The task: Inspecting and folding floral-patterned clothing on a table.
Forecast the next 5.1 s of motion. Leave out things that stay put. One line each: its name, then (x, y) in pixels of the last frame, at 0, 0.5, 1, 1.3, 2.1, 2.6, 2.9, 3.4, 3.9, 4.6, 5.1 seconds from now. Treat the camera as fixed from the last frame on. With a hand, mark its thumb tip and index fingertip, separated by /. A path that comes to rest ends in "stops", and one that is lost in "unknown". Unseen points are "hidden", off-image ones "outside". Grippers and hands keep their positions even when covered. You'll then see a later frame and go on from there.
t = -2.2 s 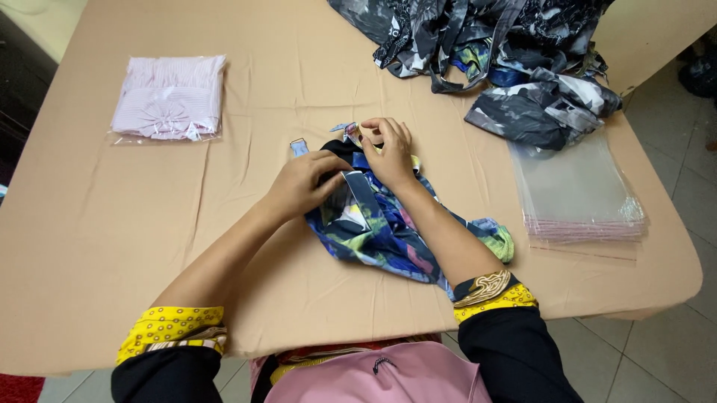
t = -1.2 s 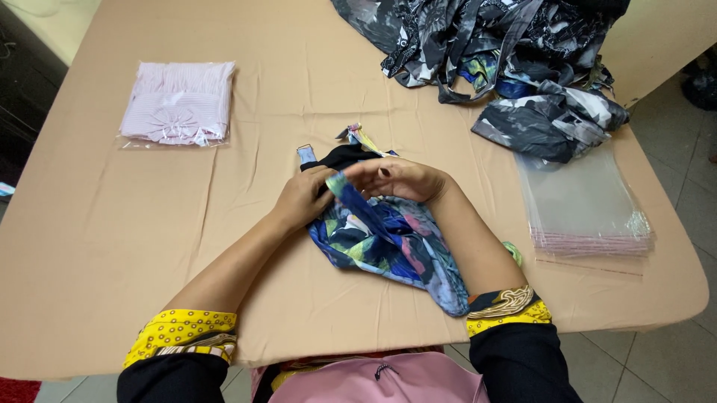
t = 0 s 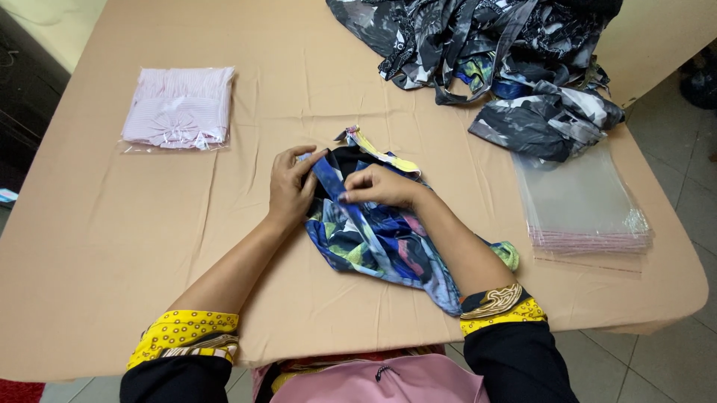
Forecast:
left hand: (327, 178)/(343, 167) (332, 182)/(349, 170) (333, 186)/(347, 169) (323, 177)/(332, 164) (323, 174)/(322, 179) (345, 192)/(333, 195) (317, 165)/(313, 143) (326, 172)/(329, 168) (327, 168)/(329, 168) (295, 147)/(289, 146) (299, 145)/(296, 135)
right hand: (346, 189)/(347, 190) (344, 189)/(345, 190) (343, 188)/(343, 190) (347, 190)/(337, 161) (337, 179)/(324, 158) (342, 157)/(335, 152) (355, 154)/(343, 158) (355, 153)/(347, 161) (338, 158)/(333, 159) (336, 167)/(331, 169) (336, 167)/(330, 168)

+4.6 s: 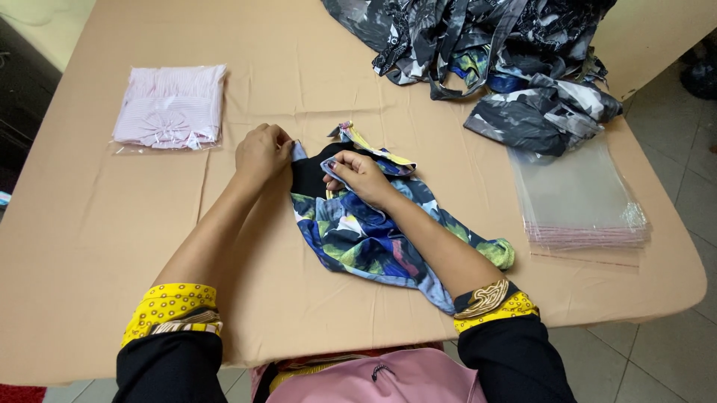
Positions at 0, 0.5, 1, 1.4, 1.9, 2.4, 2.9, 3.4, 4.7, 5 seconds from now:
left hand: (291, 145)/(285, 144) (294, 143)/(291, 132) (298, 144)/(296, 134) (299, 144)/(298, 135) (299, 144)/(297, 135) (302, 146)/(300, 137) (304, 149)/(303, 137) (311, 154)/(308, 141) (299, 147)/(294, 131) (300, 149)/(296, 134)
right hand: (331, 164)/(326, 167) (331, 165)/(325, 166) (317, 160)/(316, 157) (310, 149)/(307, 145) (312, 152)/(314, 143) (314, 152)/(313, 135) (315, 144)/(311, 133) (315, 143)/(311, 137) (317, 165)/(315, 167) (315, 174)/(321, 175)

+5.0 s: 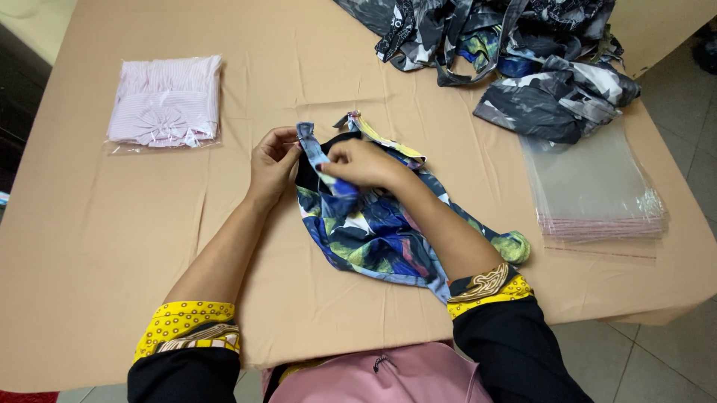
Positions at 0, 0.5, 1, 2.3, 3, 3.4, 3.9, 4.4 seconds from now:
left hand: (306, 143)/(301, 127) (321, 157)/(322, 140) (325, 153)/(319, 140) (314, 144)/(315, 142) (315, 146)/(317, 138) stops
right hand: (322, 169)/(329, 169) (329, 127)/(323, 119) (330, 133)/(326, 119) (328, 141)/(321, 135) (323, 138)/(319, 134) (326, 135)/(325, 134) (326, 138)/(327, 125) (317, 150)/(317, 141)

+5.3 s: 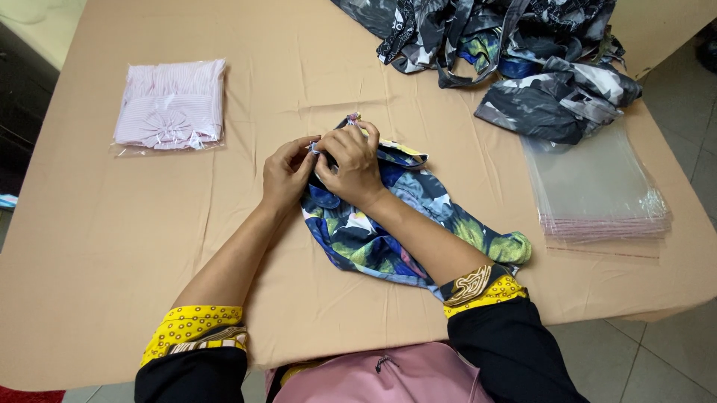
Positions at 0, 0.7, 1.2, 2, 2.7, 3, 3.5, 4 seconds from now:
right hand: (320, 157)/(319, 151) (319, 152)/(319, 146) (321, 149)/(320, 141) (322, 148)/(322, 144) (322, 152)/(324, 148) (321, 147)/(322, 142) (322, 148)/(324, 137) (325, 147)/(320, 134)

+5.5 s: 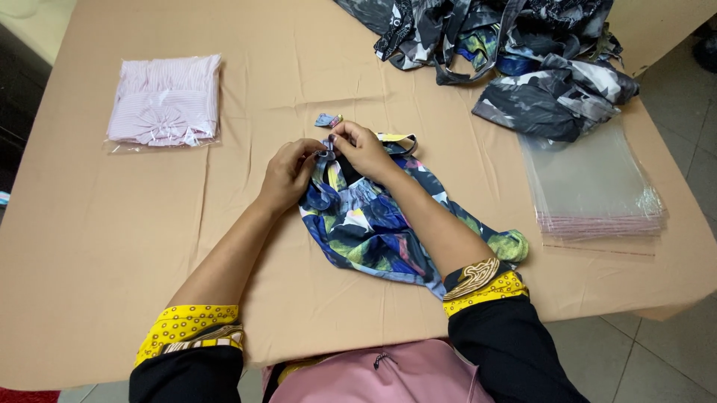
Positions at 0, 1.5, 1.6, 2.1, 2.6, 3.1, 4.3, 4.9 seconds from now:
left hand: (318, 158)/(325, 146) (298, 140)/(285, 116) (285, 135)/(266, 113) (285, 134)/(273, 111) (291, 136)/(290, 117) (297, 135)/(302, 123) (247, 128)/(255, 123) (305, 199)/(309, 184)
right hand: (331, 138)/(326, 136) (344, 119)/(344, 109) (347, 117)/(348, 108) (348, 120)/(345, 113) (347, 122)/(342, 116) (346, 121)/(341, 115) (409, 78)/(404, 85) (390, 170)/(380, 154)

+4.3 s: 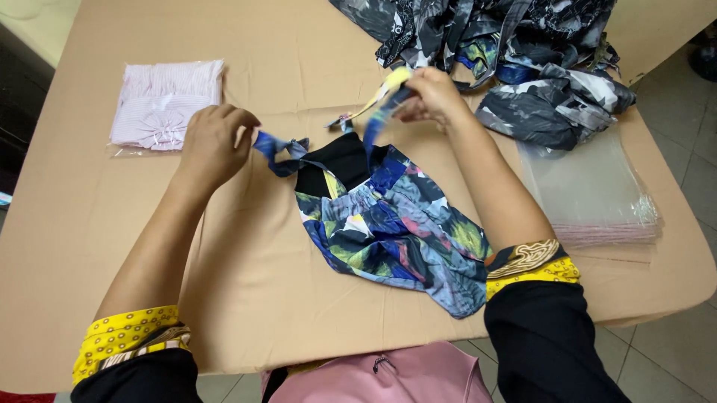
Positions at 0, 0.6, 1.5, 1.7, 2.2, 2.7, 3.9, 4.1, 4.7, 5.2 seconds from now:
blue floral garment with straps: (383, 221) (388, 221) (390, 220) (383, 202) (388, 203) (396, 206) (419, 197) (419, 203) stops
left hand: (247, 130)/(255, 126) (303, 201)/(307, 186) (308, 201)/(307, 196) (301, 183)/(300, 174) (288, 190)/(310, 175) (321, 171)/(326, 156) (348, 246)/(345, 224) (313, 160)/(337, 148) (305, 131)/(299, 136) (271, 109)/(265, 97)
right hand: (407, 83)/(403, 89) (389, 173)/(379, 157) (394, 178)/(392, 167) (385, 148)/(386, 134) (349, 201)/(346, 185) (292, 298)/(279, 248) (416, 327)/(401, 309) (371, 204)/(366, 192) (370, 157)/(369, 142) (363, 164)/(365, 149)

